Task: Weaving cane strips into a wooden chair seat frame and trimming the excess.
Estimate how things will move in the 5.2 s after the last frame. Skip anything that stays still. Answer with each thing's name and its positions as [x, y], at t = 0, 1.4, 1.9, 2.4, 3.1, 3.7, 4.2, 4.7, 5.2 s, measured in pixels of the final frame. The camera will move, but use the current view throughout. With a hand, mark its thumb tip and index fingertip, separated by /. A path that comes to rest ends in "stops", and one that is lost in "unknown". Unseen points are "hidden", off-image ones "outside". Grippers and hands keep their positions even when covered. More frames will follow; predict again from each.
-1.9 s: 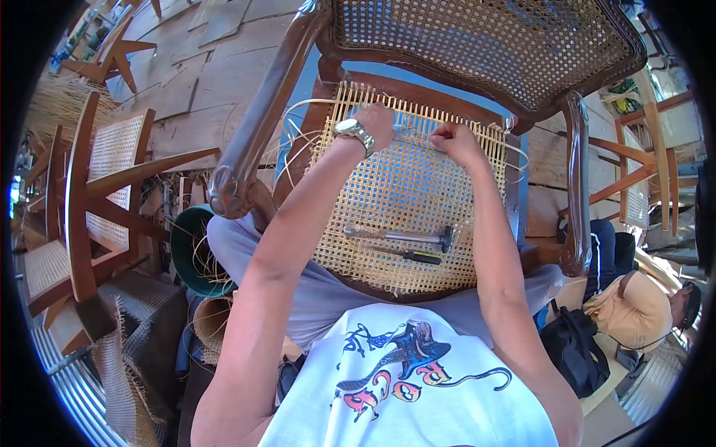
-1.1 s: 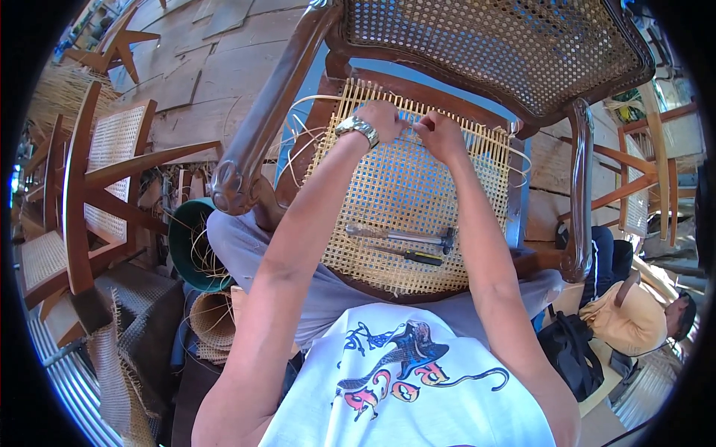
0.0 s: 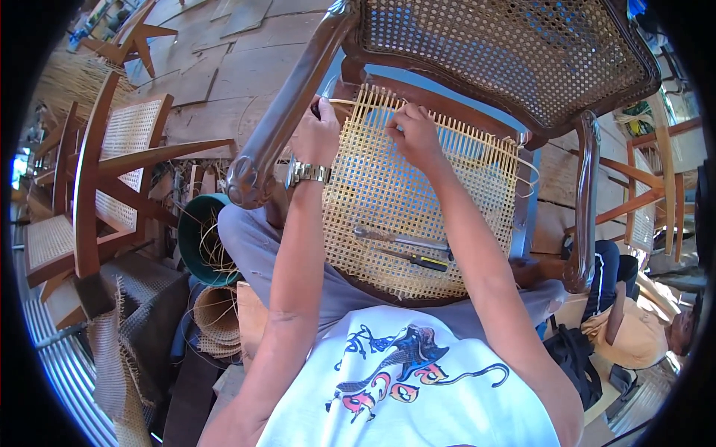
thin cane weaving strip: [364, 123] [395, 126] [399, 122] [399, 128] [406, 127] [407, 130] [407, 127] [414, 138] [409, 132]
left hand: [324, 99]/[320, 99] [388, 134]/[380, 133] [389, 132]/[384, 133] [390, 133]/[381, 132] [393, 131]/[388, 128] [398, 130]/[390, 127] [394, 130]/[387, 127] stops
right hand: [389, 129]/[392, 122] [401, 121]/[413, 120] [405, 120]/[417, 119] [404, 122]/[419, 122] [413, 123]/[425, 125] [413, 122]/[426, 126] [417, 121]/[425, 125] [431, 137]/[433, 138] [420, 131]/[426, 134]

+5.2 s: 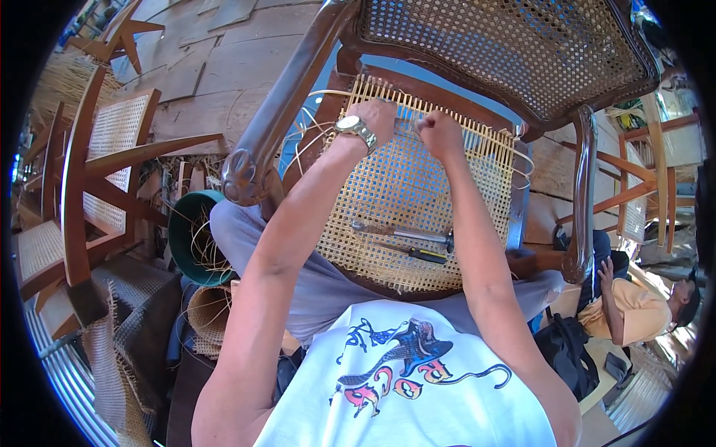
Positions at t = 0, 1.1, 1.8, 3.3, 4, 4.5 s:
small black-handled knife: hidden hidden hidden hidden [167, 215] [341, 103]
thin cane weaving strip: [407, 123] [412, 132] [414, 133] [399, 123] [401, 126] [385, 122]
left hand: [391, 121]/[385, 117] [389, 118]/[386, 117] [389, 119]/[389, 117] [389, 120]/[382, 116] [205, 187]/[208, 190] [349, 115]/[339, 101]
right hand: [418, 123]/[424, 126] [425, 131]/[428, 133] [427, 129]/[427, 131] [407, 125]/[417, 126] [454, 147]/[457, 139] [420, 141]/[428, 128]

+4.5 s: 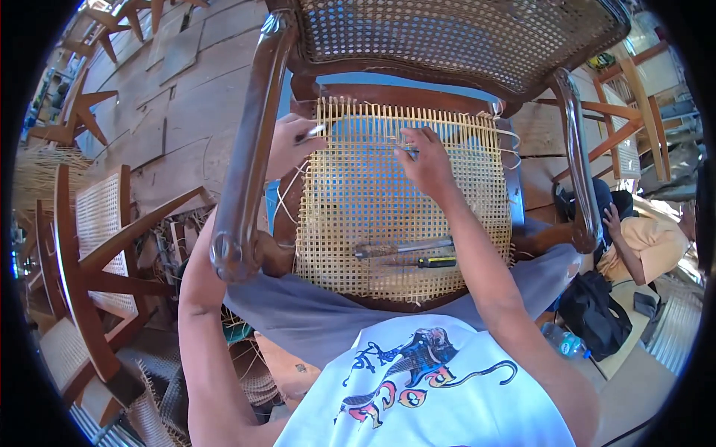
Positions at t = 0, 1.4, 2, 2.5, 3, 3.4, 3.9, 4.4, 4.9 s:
small black-handled knife: [310, 133] [321, 129] [299, 132] [298, 135] [299, 141] [301, 147] [432, 139] [419, 135] [428, 109]
thin cane weaving strip: [360, 140] [359, 141] [410, 144] [403, 139] [355, 141] [380, 145] [362, 143] [358, 141] [356, 142]
left hand: [321, 144]/[308, 132] [331, 138]/[315, 136] [317, 141]/[298, 145] [316, 143]/[302, 148] [285, 121]/[291, 130] [279, 102]/[315, 108] [323, 143]/[315, 140] [318, 137]/[308, 143] [314, 135]/[305, 143]
right hand: [400, 149]/[405, 134] [387, 143]/[392, 139] [496, 166]/[504, 146] [493, 141]/[492, 124] [397, 141]/[399, 128] [308, 160]/[308, 159] [450, 142]/[444, 139] [433, 132]/[429, 130] [446, 112]/[441, 110]

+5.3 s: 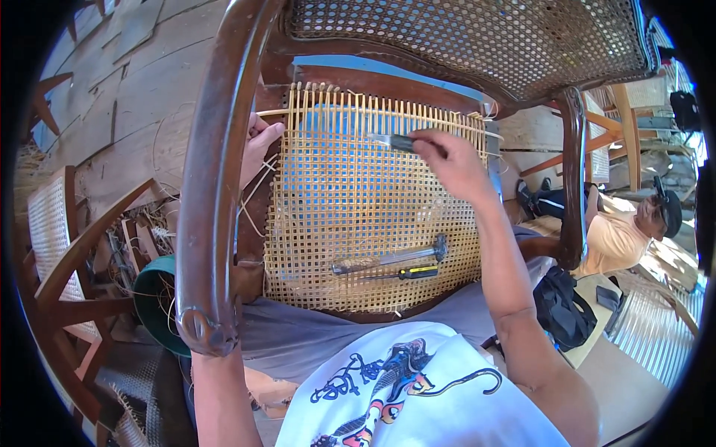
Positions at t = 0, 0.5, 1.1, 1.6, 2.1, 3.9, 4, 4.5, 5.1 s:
small black-handled knife: [398, 142] [425, 162] [427, 164] [452, 162] [460, 169] [423, 195] [420, 194] [417, 200] [421, 182]
thin cane weaving strip: [338, 135] [332, 139] [349, 137] [358, 139] [353, 138] [329, 135] [322, 138] [328, 142] [348, 144]
left hand: [284, 125]/[270, 135] [277, 126]/[261, 139] [284, 124]/[270, 134] [282, 124]/[268, 136] [290, 122]/[274, 132] [264, 140]/[249, 137] [260, 137]/[246, 137] [262, 130]/[254, 135] [171, 112]/[190, 117]
right hand: [427, 144]/[420, 137] [446, 172]/[444, 159] [440, 174]/[440, 162] [465, 170]/[464, 160] [472, 187]/[471, 172] [423, 206]/[432, 184] [424, 206]/[431, 187] [417, 203]/[426, 182] [418, 196]/[423, 181]

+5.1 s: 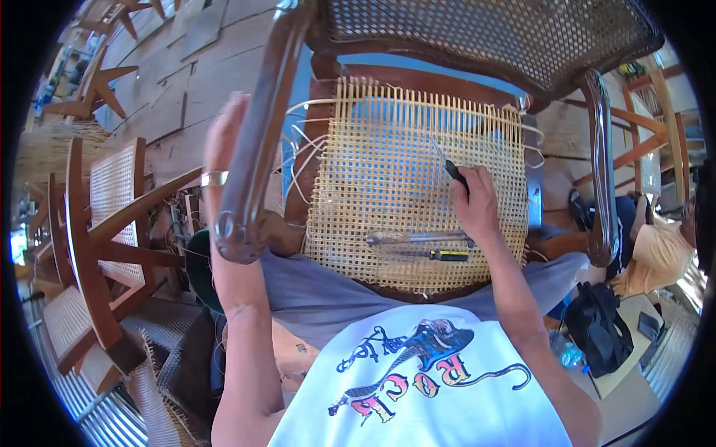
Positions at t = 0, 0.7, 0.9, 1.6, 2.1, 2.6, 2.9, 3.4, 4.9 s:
small black-handled knife: [452, 169] hidden hidden [351, 86] hidden hidden hidden hidden hidden
thin cane weaving strip: [375, 127] [355, 118] [364, 76] [373, 100] [369, 101] [368, 104] [369, 105] [367, 114] [373, 113]
left hand: [231, 102]/[247, 107] [277, 88]/[285, 90] [294, 82]/[301, 89] [369, 98]/[353, 113] [345, 107]/[333, 108] [349, 116]/[343, 117] [354, 117]/[345, 118] [354, 126]/[346, 124] [363, 119]/[357, 116]
right hand: [448, 181]/[454, 168] [358, 124]/[365, 114] [383, 103]/[385, 107] [384, 107]/[382, 107] [393, 110]/[399, 112] [381, 104]/[391, 103] [371, 106]/[384, 104] [370, 109]/[386, 106] [383, 108]/[396, 108]

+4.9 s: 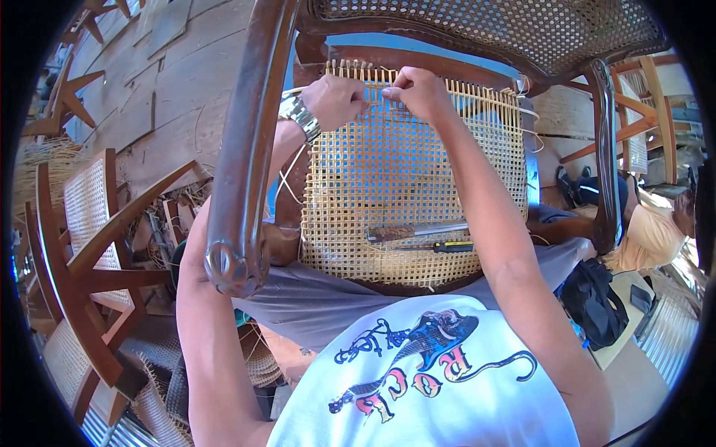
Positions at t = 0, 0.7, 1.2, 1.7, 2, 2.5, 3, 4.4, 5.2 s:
small black-handled knife: hidden hidden hidden hidden hidden hidden hidden [300, 100] [314, 94]
thin cane weaving strip: [376, 97] [390, 104] [394, 106] [398, 97] [350, 106] hidden hidden hidden hidden
left hand: [365, 104]/[359, 100] [371, 113]/[362, 100] [368, 115]/[359, 104] [381, 107]/[374, 99] [334, 102]/[323, 100] [248, 96]/[240, 111] [173, 244]/[178, 252] [304, 114]/[293, 105] [315, 113]/[304, 109]
right hand: [387, 92]/[400, 92] [404, 109]/[415, 109] [417, 111]/[424, 116] [403, 106]/[410, 114] [369, 109]/[368, 106] [455, 84]/[453, 79] unknown

